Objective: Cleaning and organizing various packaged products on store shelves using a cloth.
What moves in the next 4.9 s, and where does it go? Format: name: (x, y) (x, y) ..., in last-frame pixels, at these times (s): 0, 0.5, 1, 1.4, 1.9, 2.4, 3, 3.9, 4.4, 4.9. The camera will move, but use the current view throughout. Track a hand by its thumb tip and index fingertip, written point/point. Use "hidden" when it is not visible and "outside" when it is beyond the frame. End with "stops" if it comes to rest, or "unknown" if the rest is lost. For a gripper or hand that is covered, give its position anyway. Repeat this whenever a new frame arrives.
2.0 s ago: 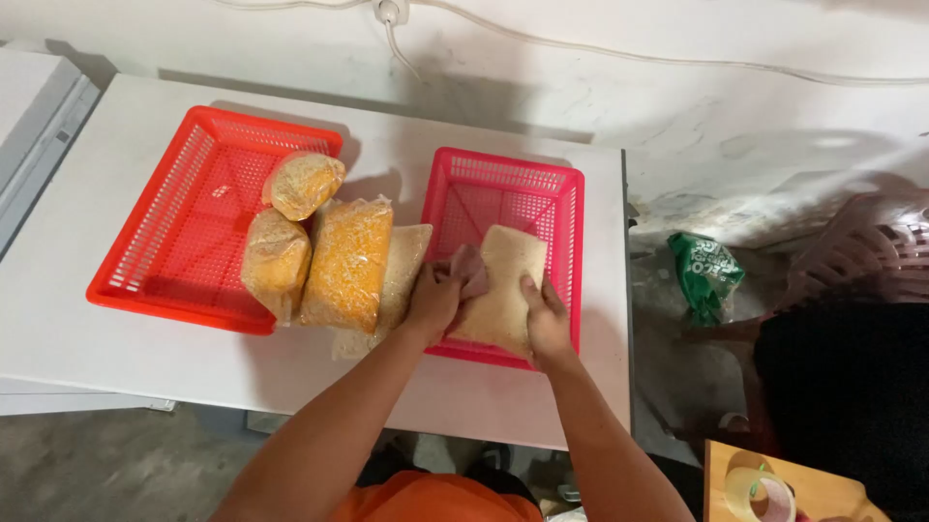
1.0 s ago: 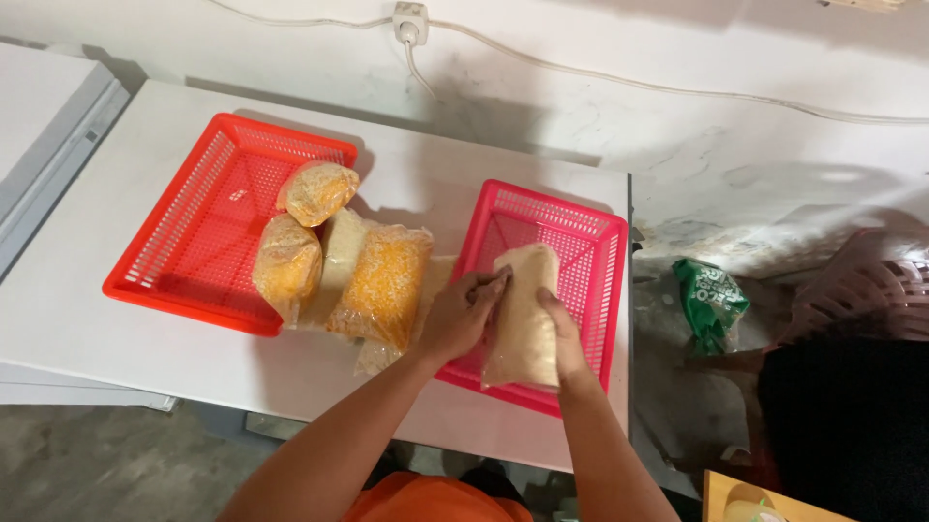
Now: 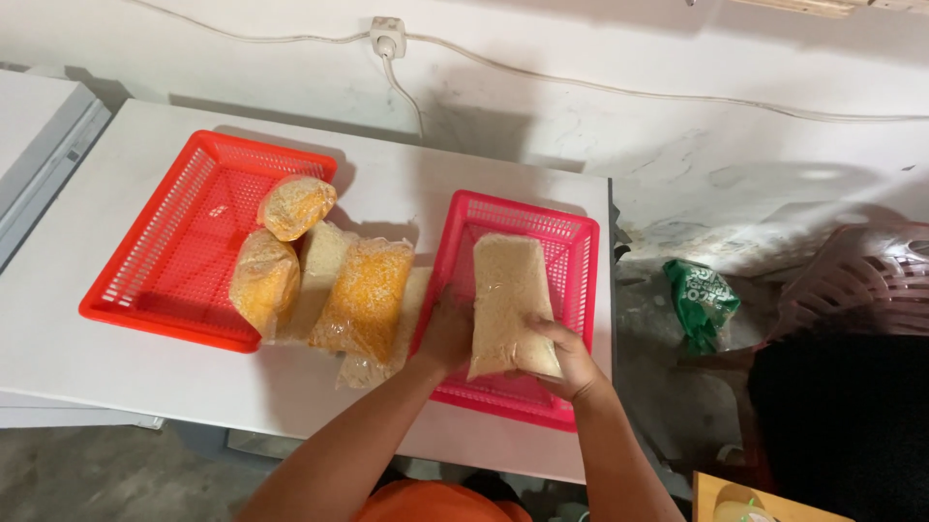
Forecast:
bag of white breadcrumbs: (511, 307) (495, 320) (512, 304) (555, 269) outside hidden outside outside outside outside
mauve cleaning cloth: (451, 282) (455, 297) (459, 311) (491, 270) (579, 154) outside outside outside outside outside
left hand: (490, 325)/(489, 311) (450, 244)/(466, 274) (445, 262)/(470, 287) (510, 219)/(554, 229) outside unknown
right hand: (536, 320)/(506, 314) (518, 316)/(492, 325) (539, 319)/(527, 297) (591, 291)/(574, 267) (803, 121)/outside unknown

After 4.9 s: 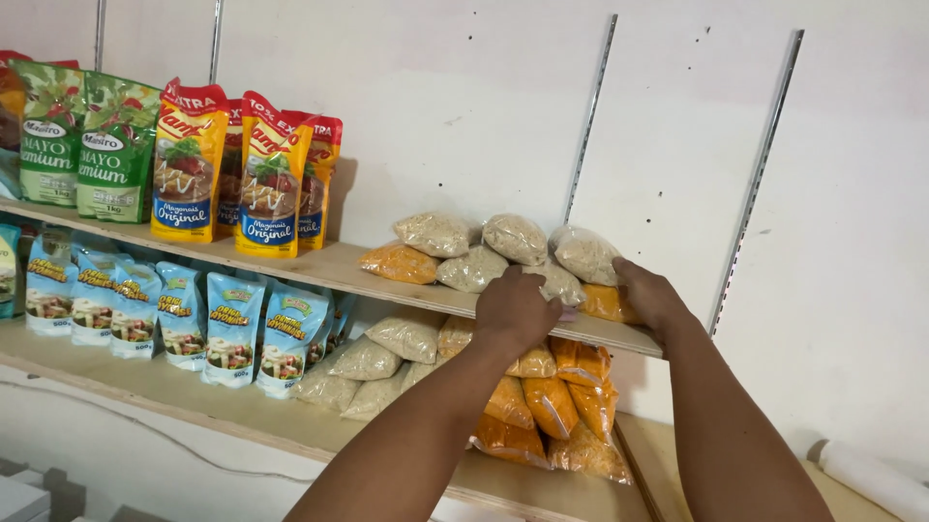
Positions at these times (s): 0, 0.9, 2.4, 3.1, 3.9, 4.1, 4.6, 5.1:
mauve cleaning cloth: (563, 312) hidden outside outside outside outside outside outside
left hand: (561, 305)/(539, 286) outside outside outside outside outside outside outside
right hand: (618, 259)/(611, 279) outside outside outside outside outside outside outside

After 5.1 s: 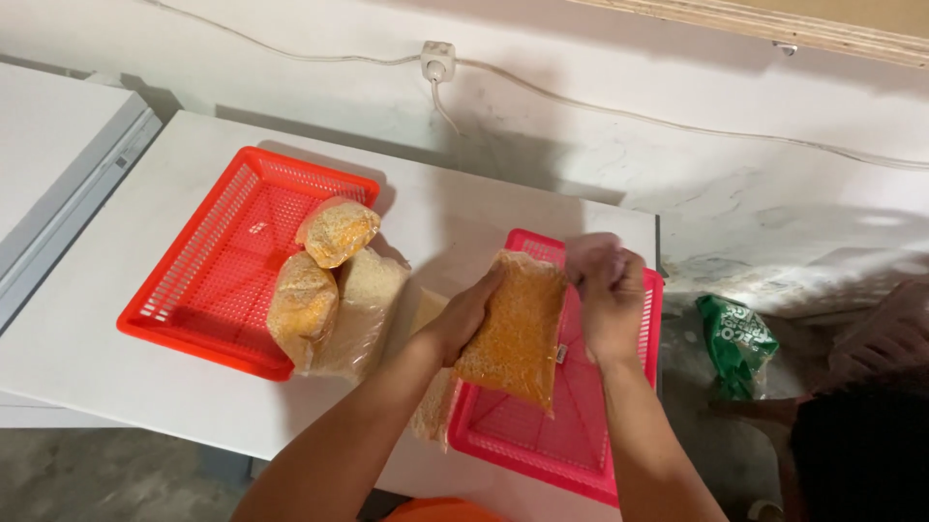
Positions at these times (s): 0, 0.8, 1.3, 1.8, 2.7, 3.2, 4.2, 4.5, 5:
bag of orange breadcrumbs: (515, 329) (540, 287) (568, 304) (662, 205) hidden hidden hidden hidden hidden
mauve cleaning cloth: (595, 260) (519, 286) (552, 313) (624, 253) hidden outside outside outside outside
left hand: (497, 265)/(525, 281) (521, 253)/(521, 279) (534, 257)/(559, 260) (592, 175)/(625, 170) unknown
right hand: (603, 256)/(602, 258) (513, 344)/(522, 334) (599, 301)/(636, 278) (632, 304)/(702, 247) unknown

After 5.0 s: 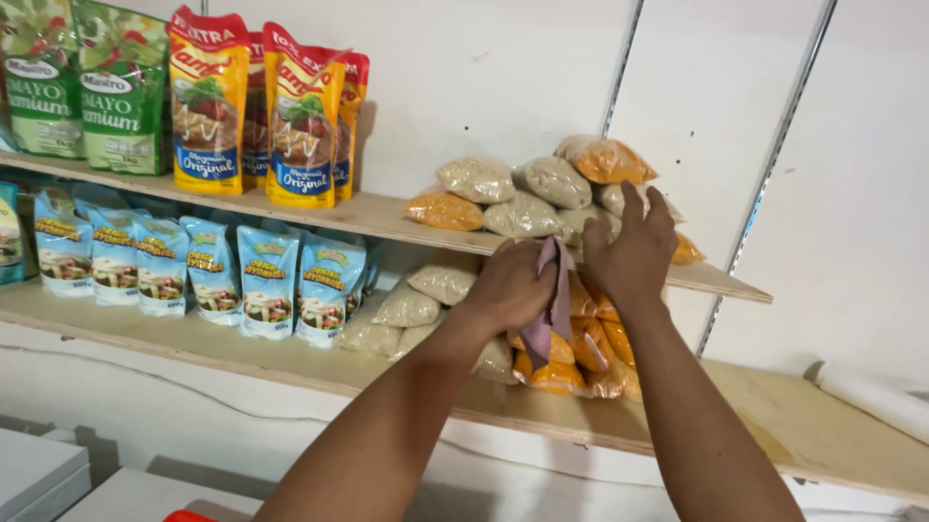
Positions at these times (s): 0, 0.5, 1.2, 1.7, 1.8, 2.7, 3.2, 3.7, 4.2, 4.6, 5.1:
mauve cleaning cloth: (550, 302) (536, 444) outside outside outside outside outside outside outside outside outside
left hand: (553, 258)/(552, 260) (545, 401)/(541, 406) outside outside outside outside/(359, 518) outside outside outside outside outside
right hand: (592, 225)/(631, 185) (520, 443)/(579, 367) outside outside outside outside outside outside outside outside outside

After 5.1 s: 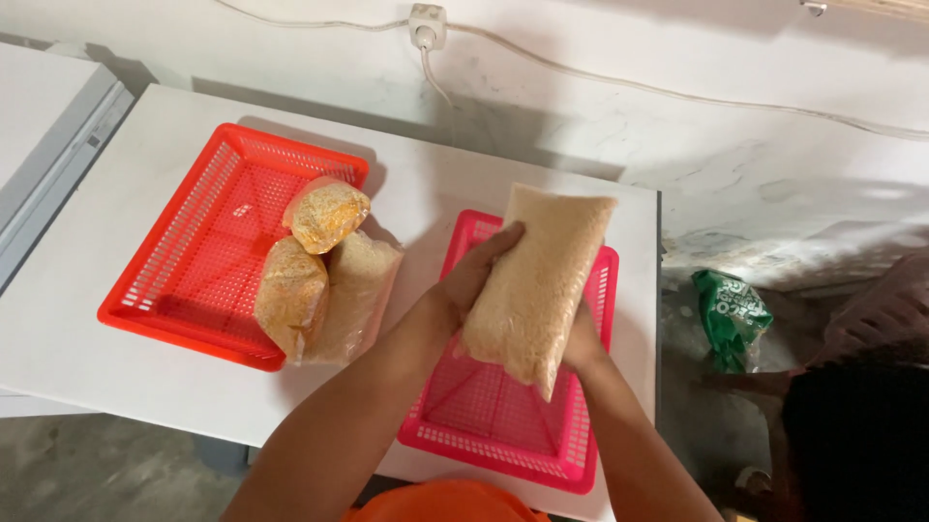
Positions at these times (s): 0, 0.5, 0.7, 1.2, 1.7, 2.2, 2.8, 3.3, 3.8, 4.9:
bag of white breadcrumbs: (537, 287) (527, 266) (553, 248) (568, 250) (604, 240) (727, 59) hidden hidden hidden hidden
mauve cleaning cloth: (496, 270) (489, 242) (487, 230) (532, 247) hidden hidden outside outside outside outside
left hand: (517, 224)/(555, 248) (529, 226)/(505, 233) (541, 277)/(508, 241) (562, 276)/(554, 260) (574, 251)/(572, 237) (671, 98)/(656, 63) unknown
right hand: (537, 289)/(533, 283) (554, 276)/(523, 262) (577, 256)/(537, 248) (572, 269)/(557, 252) (612, 257)/(603, 232) (661, 200)/(781, 95) unknown

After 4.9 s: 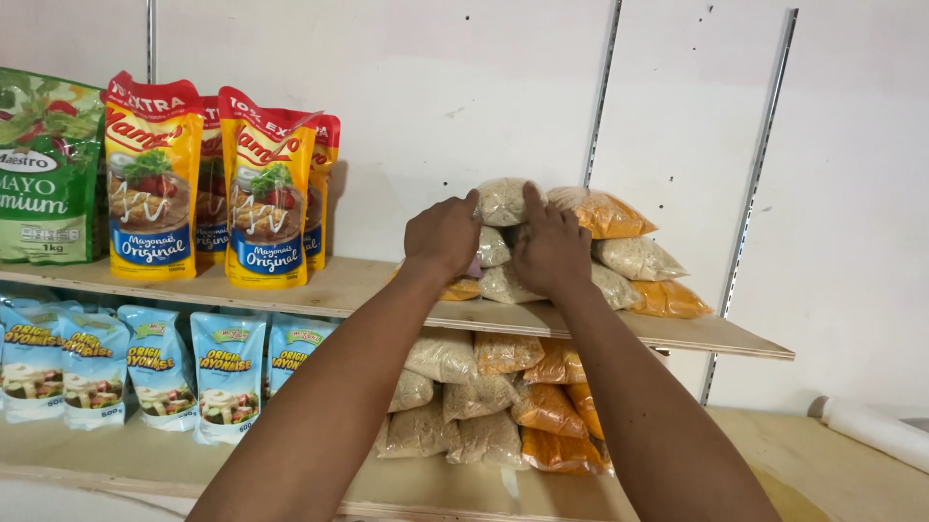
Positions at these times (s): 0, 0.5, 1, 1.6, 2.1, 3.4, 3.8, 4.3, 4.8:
mauve cleaning cloth: (473, 267) (478, 306) outside outside outside outside outside outside outside
left hand: (479, 221)/(473, 192) (487, 298)/(492, 280) (470, 498)/(480, 482) outside outside outside outside outside outside
right hand: (524, 236)/(532, 182) (493, 317)/(505, 261) outside/(494, 455) outside outside outside outside outside outside

